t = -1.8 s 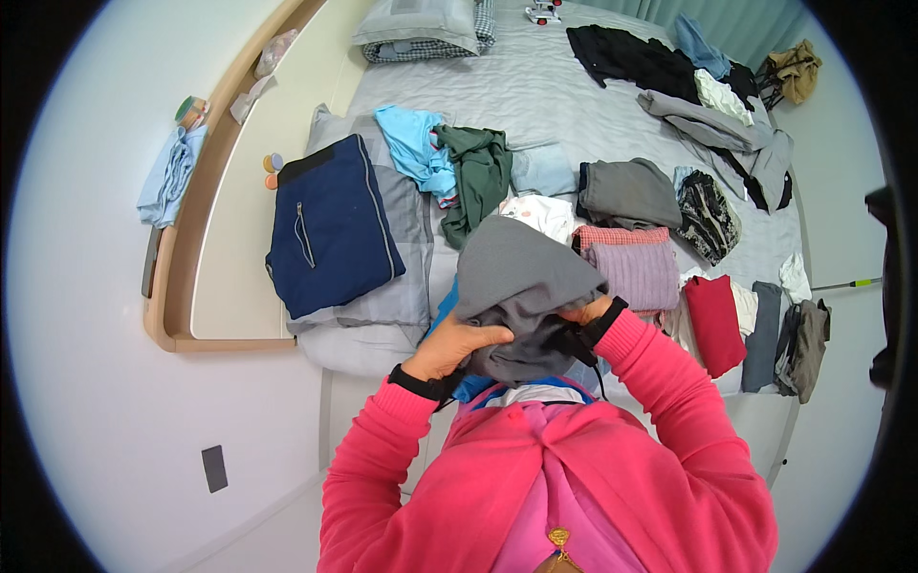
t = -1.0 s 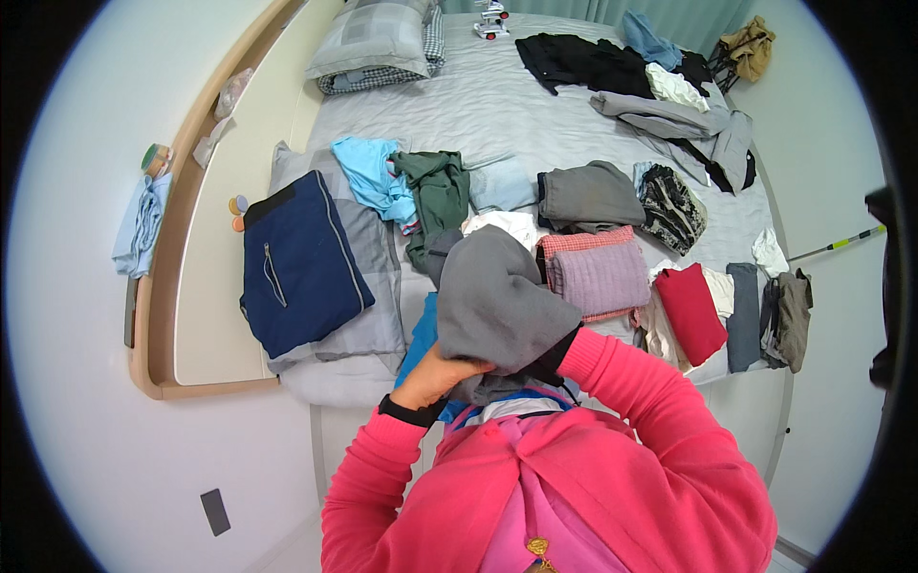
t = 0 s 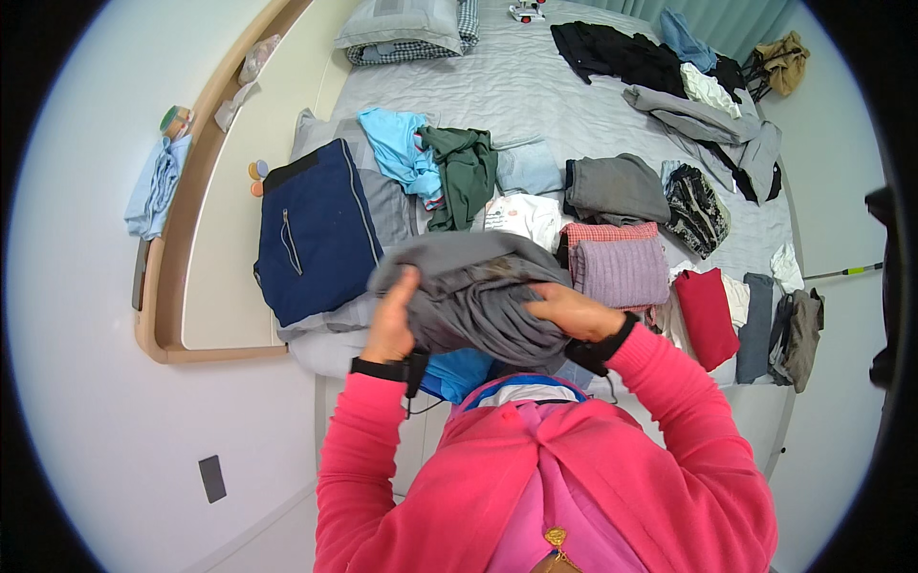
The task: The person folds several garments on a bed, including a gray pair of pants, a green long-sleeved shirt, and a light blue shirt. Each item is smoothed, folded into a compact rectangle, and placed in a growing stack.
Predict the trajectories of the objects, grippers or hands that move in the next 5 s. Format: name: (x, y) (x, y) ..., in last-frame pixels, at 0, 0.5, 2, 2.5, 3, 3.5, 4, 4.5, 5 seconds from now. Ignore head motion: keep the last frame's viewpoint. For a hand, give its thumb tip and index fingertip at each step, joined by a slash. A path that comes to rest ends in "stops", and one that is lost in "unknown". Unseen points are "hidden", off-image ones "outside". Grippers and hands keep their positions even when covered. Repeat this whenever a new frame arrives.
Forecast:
gray pants: (478, 294) (500, 277) (662, 540) outside outside outside (676, 563) (674, 567) outside
left hand: (408, 272)/(426, 260) (308, 304)/(333, 284) (624, 501)/(634, 505) (689, 543)/(725, 557) outside outside (770, 514)/(772, 517) (755, 459)/(759, 461) (773, 502)/(776, 511)
right hand: (522, 310)/(502, 300) (724, 250)/(717, 213) outside/(771, 558) unknown

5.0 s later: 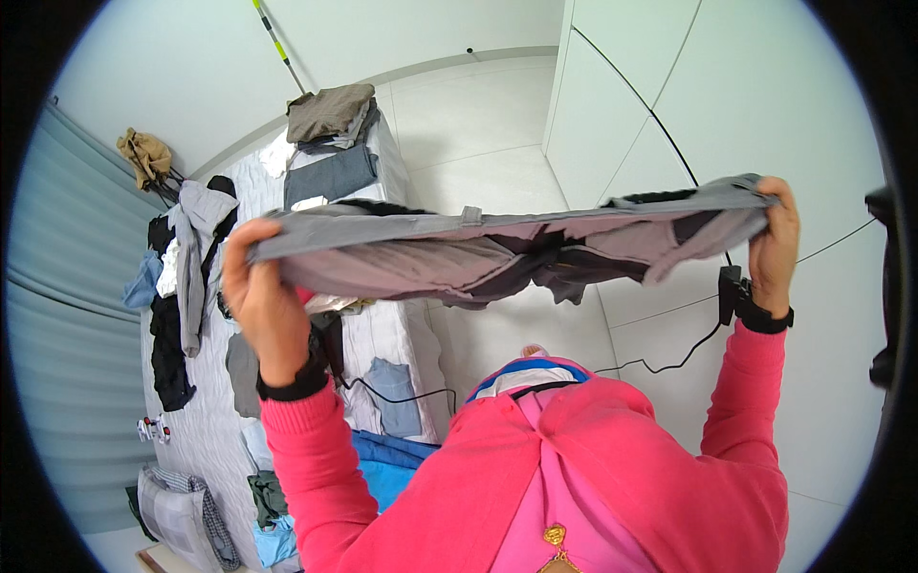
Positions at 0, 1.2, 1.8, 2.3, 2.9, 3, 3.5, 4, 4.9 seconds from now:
gray pants: (516, 246) (519, 254) (505, 218) (485, 233) (545, 178) (541, 177) (547, 181) (550, 183) (485, 321)
left hand: (267, 246)/(273, 228) (504, 178)/(491, 160) (413, 171)/(417, 150) (366, 163)/(363, 144) (480, 300)/(490, 302) (489, 303)/(506, 314) (462, 262)/(489, 243) (461, 276)/(436, 236) (407, 331)/(442, 296)
right hand: (768, 197)/(758, 184) (535, 265)/(522, 161) (602, 169)/(593, 154) (547, 188)/(523, 155) (607, 47)/(571, 3) (624, 30)/outside (688, 53)/(652, 17) (682, 58)/(646, 28) (548, 272)/(535, 284)

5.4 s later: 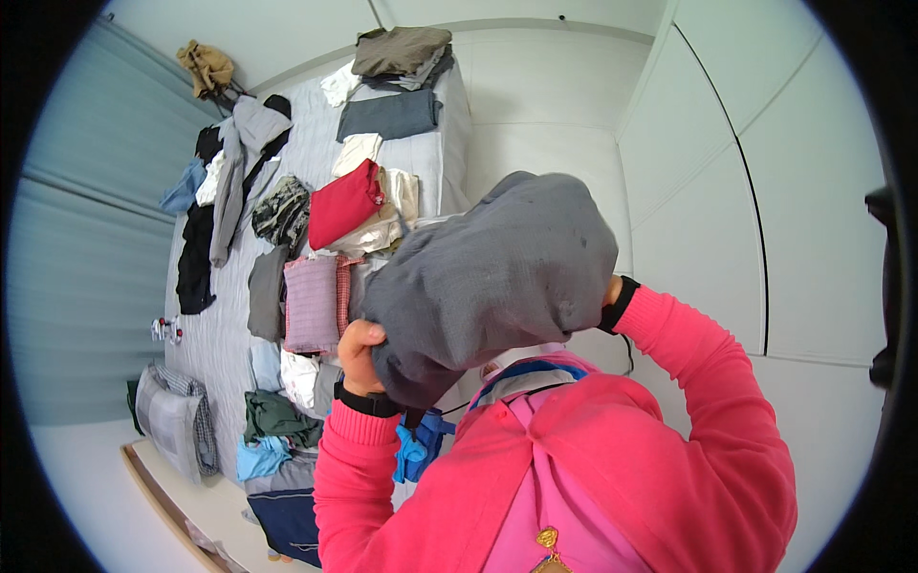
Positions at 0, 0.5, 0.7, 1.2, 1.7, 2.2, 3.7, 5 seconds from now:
gray pants: (491, 279) (485, 283) (482, 290) (460, 286) (488, 285) (521, 328) (357, 393) (375, 389)
left hand: (362, 334)/(406, 285) (391, 341)/(407, 290) (378, 331)/(388, 291) (353, 306)/(364, 281) (429, 313)/(425, 291) (469, 363)/(459, 339) (322, 466)/(318, 457) (369, 425)/(344, 427)
right hand: (543, 280)/(516, 257) (550, 264)/(536, 233) (552, 257)/(534, 234) (580, 198)/(550, 201) (560, 234)/(548, 238) (582, 304)/(571, 299) (317, 293)/(305, 286) (340, 368)/(323, 375)

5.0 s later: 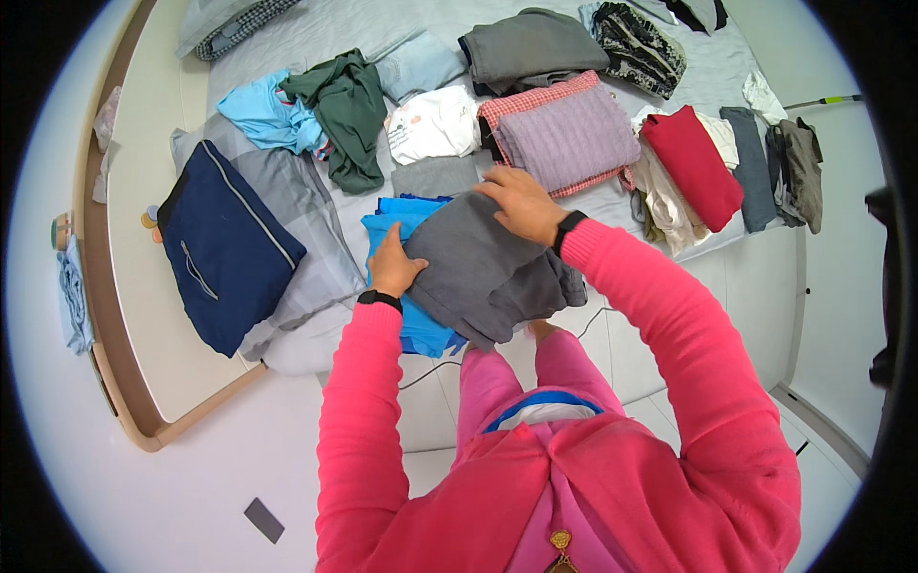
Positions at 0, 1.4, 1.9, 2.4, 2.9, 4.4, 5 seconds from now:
gray pants: (488, 265) (440, 277) (451, 299) (511, 341) (570, 336) (535, 48) (539, 44)
left hand: (423, 262)/(398, 225) (415, 314)/(386, 281) (424, 310)/(411, 294) (475, 354)/(474, 330) (532, 346)/(538, 324) (382, 220)/(370, 206) (359, 142)/(353, 143)
right hand: (499, 208)/(479, 187) (505, 285)/(479, 265) (478, 278)/(454, 258) (547, 334)/(519, 321) (602, 341)/(580, 323) (538, 51)/(535, 58) (461, 123)/(452, 127)

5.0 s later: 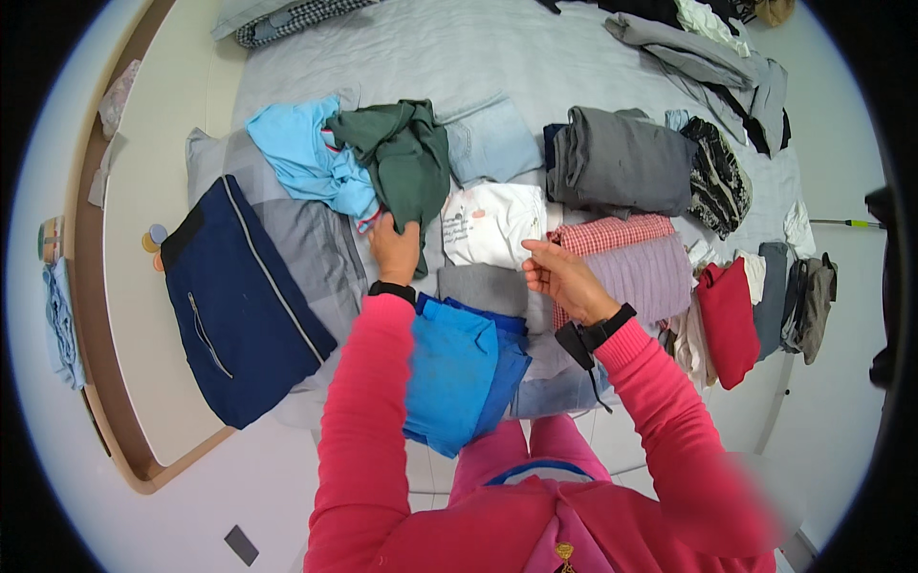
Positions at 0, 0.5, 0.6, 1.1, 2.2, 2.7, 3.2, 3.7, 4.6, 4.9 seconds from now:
dark green shirt: (404, 165) (454, 234) (463, 250) (582, 386) (545, 439) (496, 383) (498, 388) (542, 465) (552, 467) (560, 453)
left hand: (410, 223)/(402, 219) (471, 302)/(463, 272) (467, 321)/(457, 296) (426, 446)/(427, 428) (578, 466)/(553, 425) (428, 451)/(403, 429) (508, 433)/(506, 419) (541, 556)/(553, 530) (580, 515)/(546, 480) (516, 463)/(518, 458)
right hand: (536, 251)/(522, 246) (498, 239)/(486, 248) (519, 242)/(513, 250) (728, 322)/(724, 332) (620, 457)/(583, 448) (547, 405)/(536, 394) (526, 434)/(504, 413) (551, 404)/(531, 374) (563, 486)/(547, 482) (600, 481)/(600, 456)

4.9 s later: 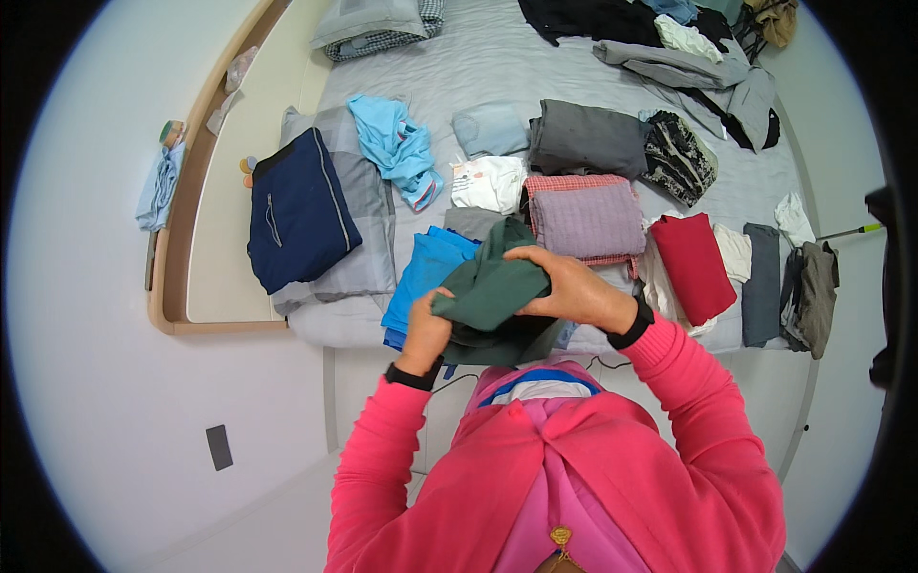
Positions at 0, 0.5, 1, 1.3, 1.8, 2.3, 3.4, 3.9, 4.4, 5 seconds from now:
dark green shirt: (495, 294) (510, 304) (522, 295) (487, 285) (513, 290) (521, 285) (481, 280) (493, 277) (500, 264) (502, 285)
left hand: (461, 306)/(463, 299) (482, 309)/(485, 287) (498, 307)/(508, 294) (454, 270)/(488, 264) (476, 288)/(507, 278) (515, 326)/(519, 297) (416, 263)/(431, 251) (425, 281)/(404, 263) (470, 299)/(494, 282) (408, 278)/(434, 264)
right hand: (518, 301)/(516, 274) (526, 339)/(505, 318) (548, 236)/(544, 193) (524, 305)/(514, 290) (513, 282)/(492, 273) (564, 224)/(541, 209) (628, 198)/(603, 191) (557, 224)/(531, 225) (529, 272)/(505, 250) (605, 270)/(609, 246)

